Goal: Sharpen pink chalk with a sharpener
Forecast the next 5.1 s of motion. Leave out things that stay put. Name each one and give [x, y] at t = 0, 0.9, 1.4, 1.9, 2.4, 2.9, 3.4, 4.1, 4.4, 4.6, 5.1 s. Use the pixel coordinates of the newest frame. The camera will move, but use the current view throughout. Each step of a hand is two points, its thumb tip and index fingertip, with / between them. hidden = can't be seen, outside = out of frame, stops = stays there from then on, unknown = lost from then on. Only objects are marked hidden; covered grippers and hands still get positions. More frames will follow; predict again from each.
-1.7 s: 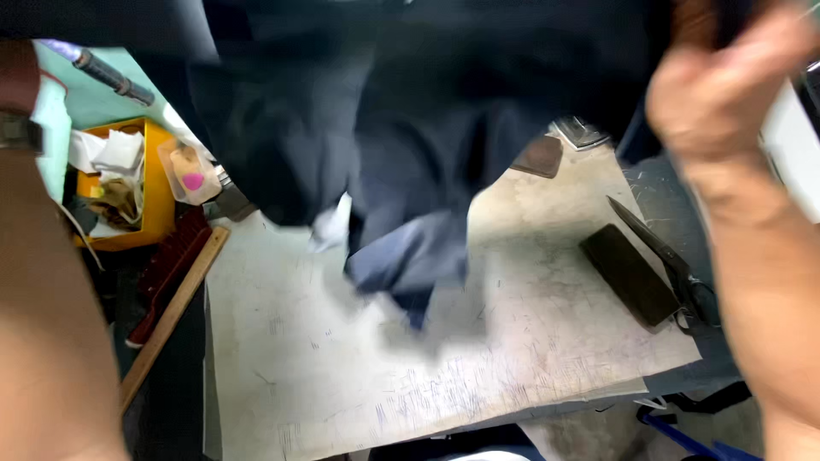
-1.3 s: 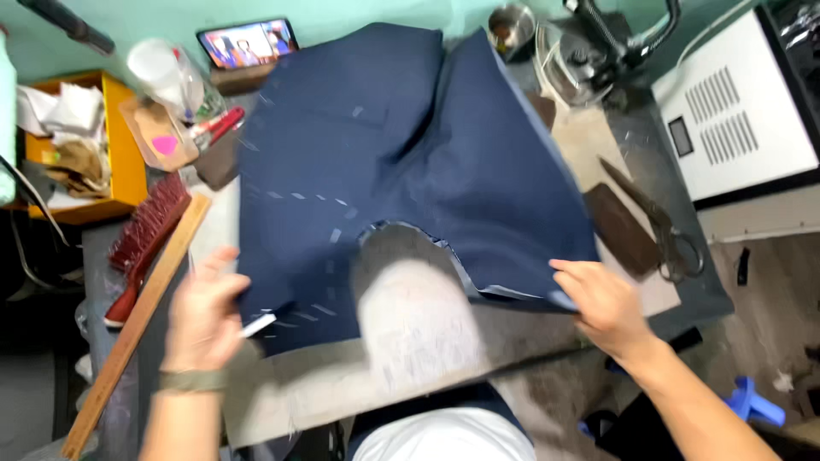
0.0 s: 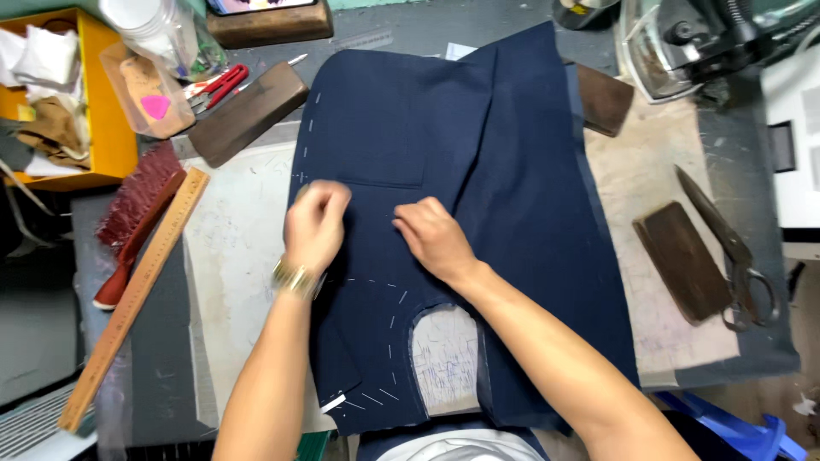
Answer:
navy jacket fabric panel: [455, 224] [438, 211] [419, 190] [416, 201] stops
left hand: [344, 199]/[346, 210] [278, 193]/[269, 196] [325, 274]/[310, 244] [338, 283]/[334, 258] [410, 339]/[419, 324] [307, 345]/[290, 319] [320, 346]/[297, 319] [351, 291]/[346, 259] [337, 325]/[328, 299] [342, 340]/[330, 314] [150, 229]/[158, 225]
right hand: [399, 219]/[397, 213] [576, 174]/[566, 157] [514, 242]/[526, 218] [507, 268]/[519, 241] [589, 270]/[615, 252] [602, 286]/[617, 264] [521, 293]/[533, 268] [487, 274]/[491, 249] [477, 296]/[480, 271] [469, 308]/[470, 282] [425, 338]/[419, 335]

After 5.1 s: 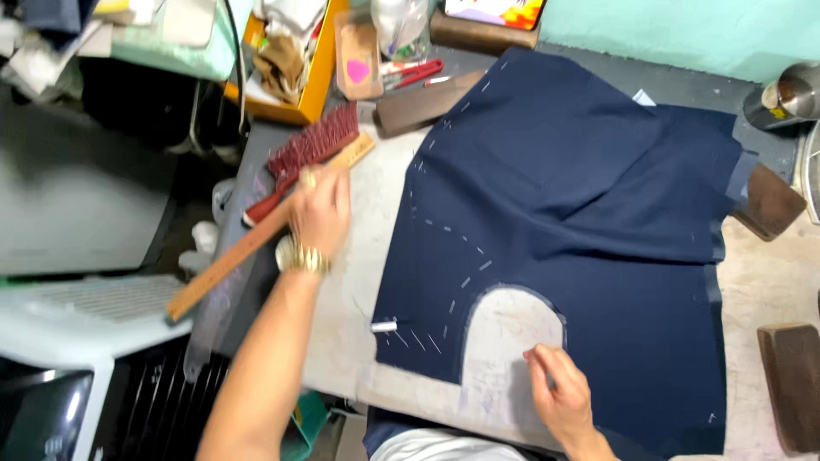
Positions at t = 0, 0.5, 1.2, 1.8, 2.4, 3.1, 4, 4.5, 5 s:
pink tailor's chalk: [357, 70] [348, 81] [325, 107] [394, 169] [448, 216] [451, 226] [358, 419] [299, 454] outside
teal plastic bin: [307, 420] [307, 420] [307, 420] [307, 420] [307, 420] [307, 420] [307, 420] [287, 434] [221, 451]
left hand: [344, 172]/[348, 172] [362, 65]/[362, 68] [324, 109]/[314, 102] [362, 64]/[361, 64] [363, 62]/[362, 68] [328, 89]/[337, 88] [348, 436]/[332, 432] outside outside
right hand: [536, 359]/[532, 354] [553, 366]/[548, 364] [459, 258]/[455, 256] [393, 171]/[384, 169] [446, 221]/[441, 209] [449, 234]/[444, 220] [353, 422]/[358, 422] outside/[296, 458] outside

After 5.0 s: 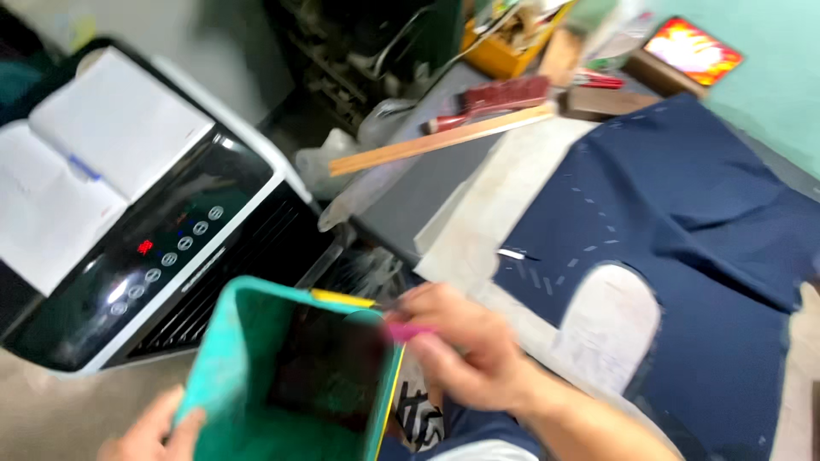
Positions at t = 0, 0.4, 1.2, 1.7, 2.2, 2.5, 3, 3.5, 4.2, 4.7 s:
pink tailor's chalk: [407, 332] [496, 205] [402, 180] [395, 206] stops
small metal sharpening blade: [388, 307] [486, 180] [347, 183] [373, 192] [381, 200] [381, 200] [380, 195] [380, 196] [389, 209] [391, 211]
teal plastic bin: [295, 378] [412, 241] [410, 235] stops
left hand: [196, 415]/[187, 388] [330, 226]/[338, 209] [352, 162]/[348, 170] [361, 194]/[373, 192] [372, 200]/[379, 198] [373, 201]/[381, 197] [369, 197]/[380, 194] [370, 198]/[381, 193] [372, 209]/[383, 207] [379, 211]/[386, 209]
right hand: [421, 339]/[394, 332] [501, 211]/[489, 213] [402, 181]/[392, 189] [396, 209]/[393, 212] [399, 198]/[386, 202] [400, 199]/[388, 201] [401, 198]/[389, 199] stops

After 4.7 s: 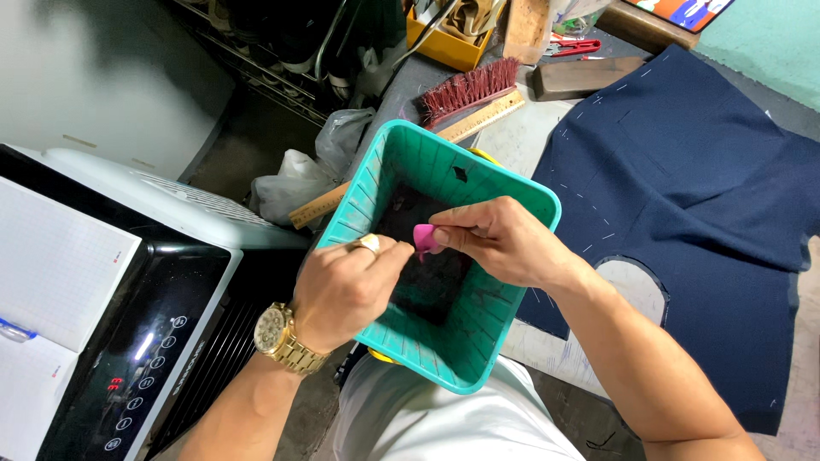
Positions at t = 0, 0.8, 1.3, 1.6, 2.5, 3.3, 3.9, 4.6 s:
small metal sharpening blade: [419, 252] [409, 238] [409, 240] hidden hidden [419, 248] [418, 246] [414, 243]
left hand: [405, 254]/[412, 249] [392, 242]/[405, 237] [392, 241]/[408, 237] [400, 253]/[411, 250] [400, 250]/[410, 250] [406, 252]/[408, 246] [399, 255]/[404, 245] [398, 253]/[404, 240]
right hand: [432, 234]/[415, 227] [433, 235]/[415, 232] [433, 234]/[415, 230] [437, 230]/[421, 224] [433, 228]/[418, 222] [438, 227]/[424, 239] [435, 240]/[422, 250] [433, 240]/[420, 248]

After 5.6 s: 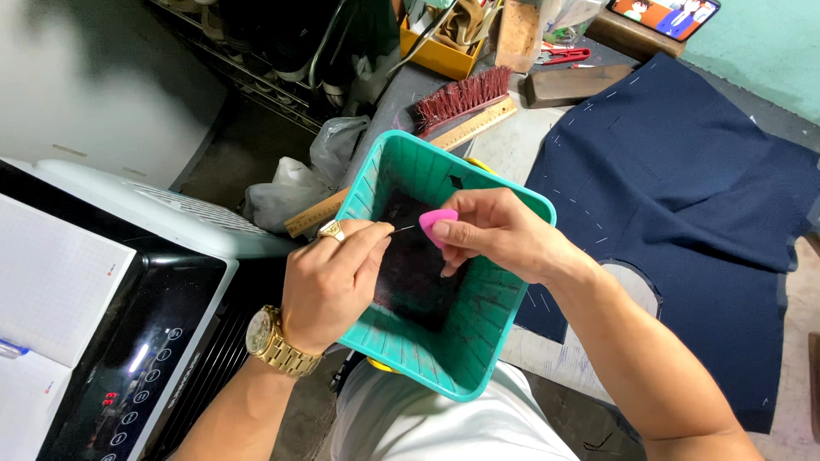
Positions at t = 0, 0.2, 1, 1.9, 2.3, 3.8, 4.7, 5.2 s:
pink tailor's chalk: [436, 224] [436, 230] [422, 241] stops
small metal sharpening blade: [402, 229] [401, 229] [406, 239] [420, 257] stops
left hand: [386, 233]/[393, 227] [386, 234]/[393, 228] [389, 240]/[397, 242] [402, 256]/[412, 256] stops
right hand: [435, 234]/[436, 242] [426, 235]/[432, 254] [425, 242]/[415, 234] stops

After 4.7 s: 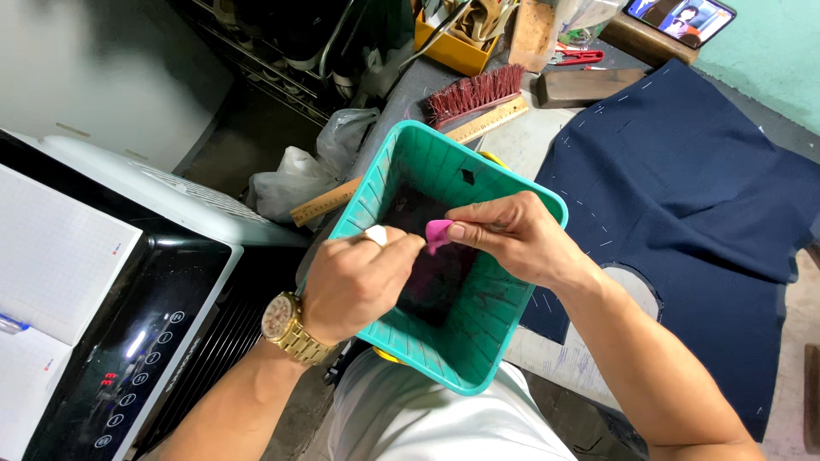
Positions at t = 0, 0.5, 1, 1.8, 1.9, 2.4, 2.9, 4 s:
left hand: [413, 246]/[423, 242] [414, 250]/[421, 247] [411, 250]/[421, 248] [403, 237]/[414, 232] [407, 236]/[418, 232] [406, 235]/[419, 231] [404, 238]/[417, 234] [420, 261]/[420, 252]

